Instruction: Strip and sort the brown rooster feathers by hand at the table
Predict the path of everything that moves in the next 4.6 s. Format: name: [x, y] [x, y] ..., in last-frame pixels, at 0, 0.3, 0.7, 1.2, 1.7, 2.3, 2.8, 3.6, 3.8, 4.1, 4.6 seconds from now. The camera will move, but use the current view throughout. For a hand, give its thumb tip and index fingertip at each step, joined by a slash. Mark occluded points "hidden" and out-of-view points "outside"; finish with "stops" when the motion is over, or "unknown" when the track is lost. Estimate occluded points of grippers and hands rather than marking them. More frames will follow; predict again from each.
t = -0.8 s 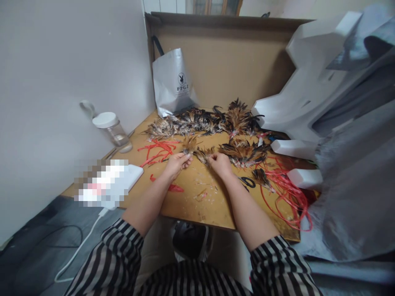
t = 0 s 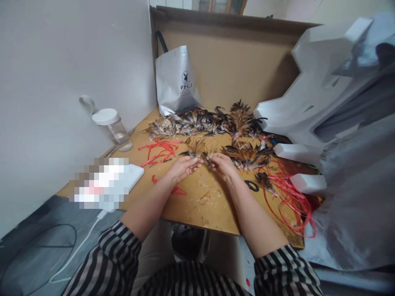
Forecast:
left hand: [198, 160]/[200, 160] [199, 162]/[202, 161] [199, 163]/[201, 162] [196, 161]/[199, 159] [199, 161]/[201, 161] [201, 163]/[201, 167] [202, 163]/[203, 168] [196, 156]/[196, 159] [195, 156]/[196, 158] [195, 157]/[196, 158] [199, 161]/[201, 162]
right hand: [209, 157]/[211, 159] [202, 159]/[204, 160] [201, 159]/[204, 160] [203, 160]/[201, 157] [204, 157]/[207, 160] [200, 159]/[204, 160] [202, 160]/[204, 162] [211, 163]/[211, 165] [214, 161]/[213, 164] [212, 157]/[215, 158] [201, 159]/[202, 160]

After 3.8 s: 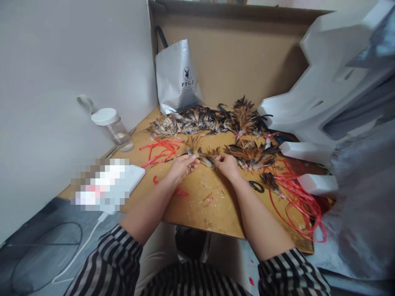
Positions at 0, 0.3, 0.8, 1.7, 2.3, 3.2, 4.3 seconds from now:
bunch of brown rooster feathers: [193, 146] [193, 146] [199, 150] [202, 151] [195, 146] stops
left hand: [197, 156]/[198, 158] [197, 157]/[198, 158] [201, 161]/[203, 162] [202, 162]/[201, 167] [199, 158]/[199, 159] stops
right hand: [216, 161]/[216, 164] [214, 157]/[217, 158] [203, 159]/[204, 160] [203, 159]/[205, 161] [214, 163]/[215, 165] [205, 170]/[206, 172] [205, 165]/[206, 168]

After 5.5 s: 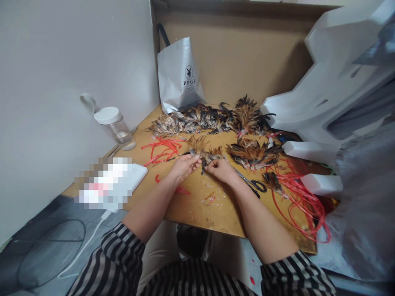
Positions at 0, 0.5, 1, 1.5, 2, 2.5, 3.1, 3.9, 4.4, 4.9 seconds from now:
bunch of brown rooster feathers: [197, 146] [195, 145] [197, 148] [198, 147] [202, 150] [201, 151] [205, 153] [201, 151] stops
left hand: [201, 157]/[199, 160] [198, 156]/[198, 158] [200, 159]/[201, 159] [200, 158]/[202, 159] [202, 163]/[203, 162] [202, 160]/[203, 161] [205, 163]/[205, 166] stops
right hand: [204, 168]/[209, 171] [207, 168]/[208, 170] [208, 161]/[209, 163] [206, 160]/[207, 160] [206, 162]/[206, 160] [209, 155]/[216, 159] [209, 155]/[215, 159] [207, 156]/[211, 156] [206, 157]/[206, 160] [205, 158]/[205, 160]

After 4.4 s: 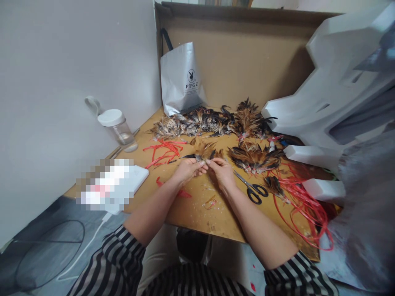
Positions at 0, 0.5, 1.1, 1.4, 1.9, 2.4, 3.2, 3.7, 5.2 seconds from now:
bunch of brown rooster feathers: [205, 152] [205, 152] [204, 152] [205, 154] [207, 156] [208, 154] [208, 155] [209, 154] [179, 137]
short red plastic string: [184, 194] [184, 194] [184, 194] [184, 194] [184, 194] [184, 194] [184, 194] [184, 194] [181, 182]
left hand: [206, 163]/[206, 166] [206, 164]/[205, 168] [206, 165]/[206, 171] [207, 167]/[205, 174] [209, 171]/[209, 177] [209, 168]/[207, 173] [209, 169]/[208, 174] [209, 168]/[207, 174] [186, 147]/[189, 147]
right hand: [207, 161]/[208, 163] [206, 162]/[207, 163] [206, 161]/[208, 162] [207, 163]/[207, 165] [206, 167]/[208, 170] [205, 162]/[207, 169] [204, 163]/[211, 170] [205, 163]/[211, 169] [188, 182]/[187, 184]

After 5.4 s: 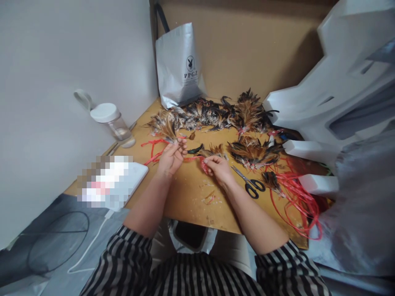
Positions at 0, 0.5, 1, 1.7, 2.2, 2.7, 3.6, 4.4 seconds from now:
bunch of brown rooster feathers: [167, 128] [198, 145] [196, 143] [200, 145] [201, 146] [177, 135] [196, 132] [205, 147]
short red plastic string: [202, 163] [204, 160] [201, 158] [201, 165] [202, 162] [191, 145] [185, 168] [200, 162]
left hand: [180, 142]/[182, 141] [201, 157]/[203, 159] [198, 156]/[200, 157] [202, 159]/[202, 162] [202, 159]/[201, 162] [181, 149]/[182, 148] [194, 151]/[195, 153] [205, 156]/[204, 160]
right hand: [203, 161]/[204, 163] [205, 159]/[205, 159] [204, 160]/[203, 162] [204, 162]/[203, 164] [209, 160]/[208, 162] [236, 147]/[239, 145] [224, 150]/[224, 152] [215, 160]/[215, 160]

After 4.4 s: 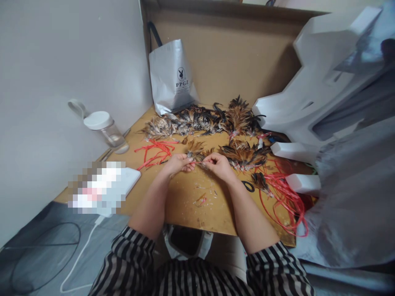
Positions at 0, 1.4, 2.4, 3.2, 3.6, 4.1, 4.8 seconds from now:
bunch of brown rooster feathers: [194, 150] [206, 156] [202, 152] [204, 151] [206, 154] [213, 153] [199, 159]
short red plastic string: [190, 165] [170, 173] [166, 174] stops
left hand: [195, 159]/[194, 163] [205, 174]/[202, 179] [199, 158]/[199, 165] [198, 159]/[197, 165] [198, 167]/[199, 172] [204, 161]/[205, 166] [205, 175]/[203, 179]

